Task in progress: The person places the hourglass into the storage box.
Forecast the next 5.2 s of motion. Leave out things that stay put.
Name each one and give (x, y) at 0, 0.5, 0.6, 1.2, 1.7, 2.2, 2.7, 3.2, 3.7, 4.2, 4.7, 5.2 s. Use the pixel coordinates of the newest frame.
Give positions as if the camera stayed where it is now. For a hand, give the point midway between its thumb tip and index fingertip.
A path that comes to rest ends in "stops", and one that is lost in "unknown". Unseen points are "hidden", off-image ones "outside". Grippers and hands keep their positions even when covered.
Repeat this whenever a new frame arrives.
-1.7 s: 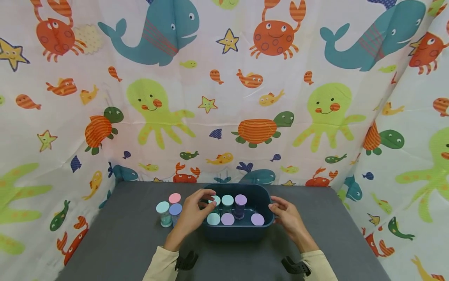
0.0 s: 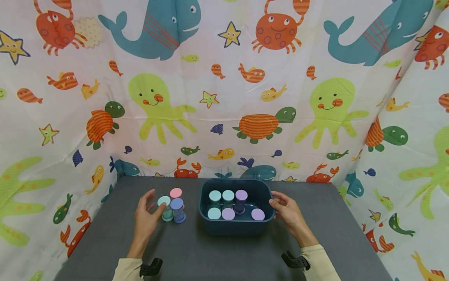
mint green hourglass: (166, 208) (166, 208) (166, 208) (166, 209) (156, 209) (151, 208) (153, 201) (163, 194) (186, 185) (209, 186) (231, 190) (242, 202)
left hand: (163, 196) (164, 198) (165, 198) (169, 200) (158, 200) (151, 198) (152, 191) (164, 183) (187, 174) (213, 175) (236, 181) (247, 196)

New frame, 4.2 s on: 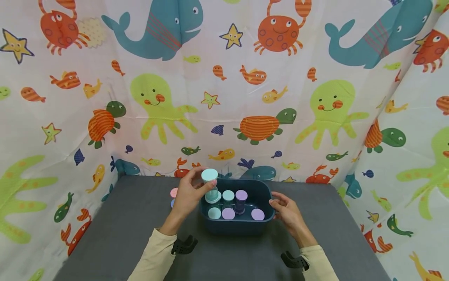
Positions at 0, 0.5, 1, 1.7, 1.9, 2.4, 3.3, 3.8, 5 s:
mint green hourglass: (211, 186) (232, 190) (243, 202) (244, 207) (244, 209) (243, 213) stops
left hand: (214, 175) (237, 181) (248, 196) (248, 204) (248, 207) (246, 212) (245, 214) (247, 207) (178, 189)

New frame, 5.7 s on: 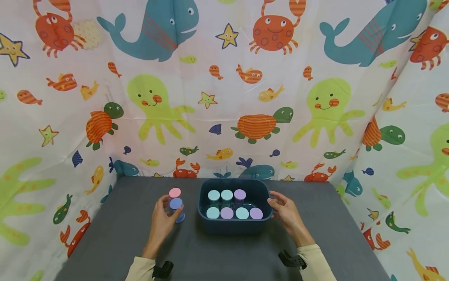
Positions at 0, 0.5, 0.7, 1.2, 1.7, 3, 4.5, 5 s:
blue hourglass: (177, 210) (178, 210) (177, 211) (173, 212) (178, 202) (221, 188) (254, 190) (254, 193)
left hand: (178, 200) (180, 202) (179, 204) (176, 204) (180, 193) (226, 179) (259, 183) (260, 186)

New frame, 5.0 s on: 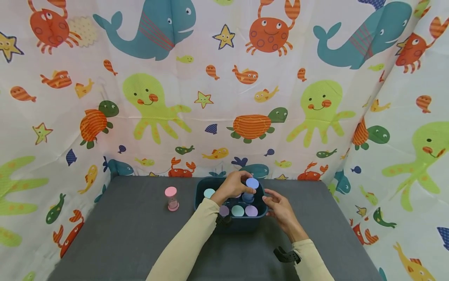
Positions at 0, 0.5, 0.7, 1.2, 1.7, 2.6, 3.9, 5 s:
left hand: (255, 184) (253, 189) (253, 191) (251, 192) (250, 192) (236, 179) (176, 179) (175, 191)

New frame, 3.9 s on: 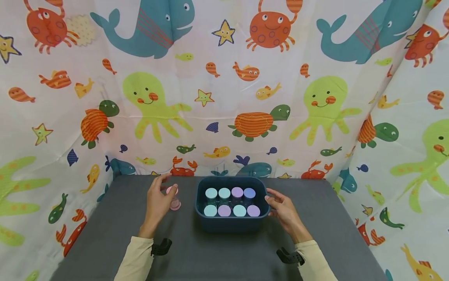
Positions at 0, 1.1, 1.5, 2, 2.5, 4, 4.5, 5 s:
pink hourglass: (174, 198) (174, 198) (174, 198) (173, 197) (175, 187) (231, 191) (232, 191) (231, 195)
left hand: (177, 179) (177, 190) (177, 190) (177, 190) (178, 179) (235, 181) (236, 182) (237, 188)

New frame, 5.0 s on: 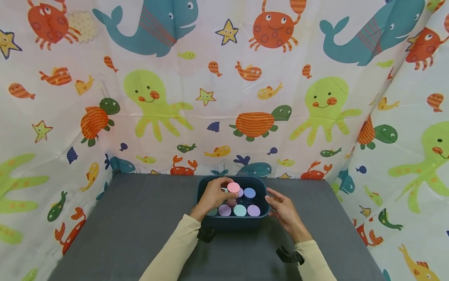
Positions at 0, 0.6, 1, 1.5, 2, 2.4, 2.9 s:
left hand: (237, 188) (236, 196) (236, 198) stops

